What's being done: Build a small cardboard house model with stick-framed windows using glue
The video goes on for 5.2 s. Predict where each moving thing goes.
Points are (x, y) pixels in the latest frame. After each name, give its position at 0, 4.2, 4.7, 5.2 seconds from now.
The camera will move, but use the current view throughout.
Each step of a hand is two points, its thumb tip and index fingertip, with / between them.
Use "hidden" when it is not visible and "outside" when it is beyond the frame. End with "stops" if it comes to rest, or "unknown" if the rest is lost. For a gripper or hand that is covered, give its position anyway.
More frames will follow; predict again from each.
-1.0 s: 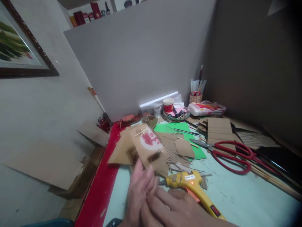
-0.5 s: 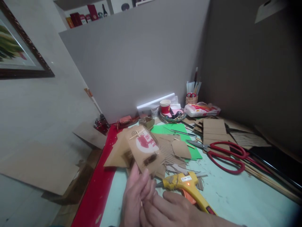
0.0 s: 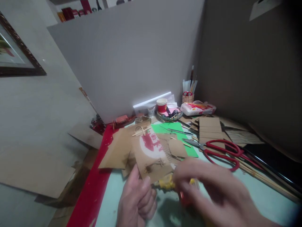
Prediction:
cardboard panel with red and white print: (152, 150) (160, 162) (160, 161) (162, 158)

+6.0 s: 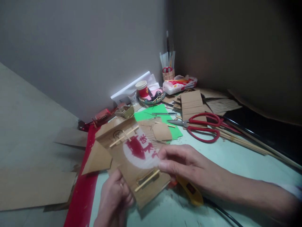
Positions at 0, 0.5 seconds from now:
cardboard panel with red and white print: (137, 156) (130, 174)
long thin wooden stick: (147, 180) (150, 191)
right hand: (152, 164)/(164, 173) (155, 167)/(170, 183)

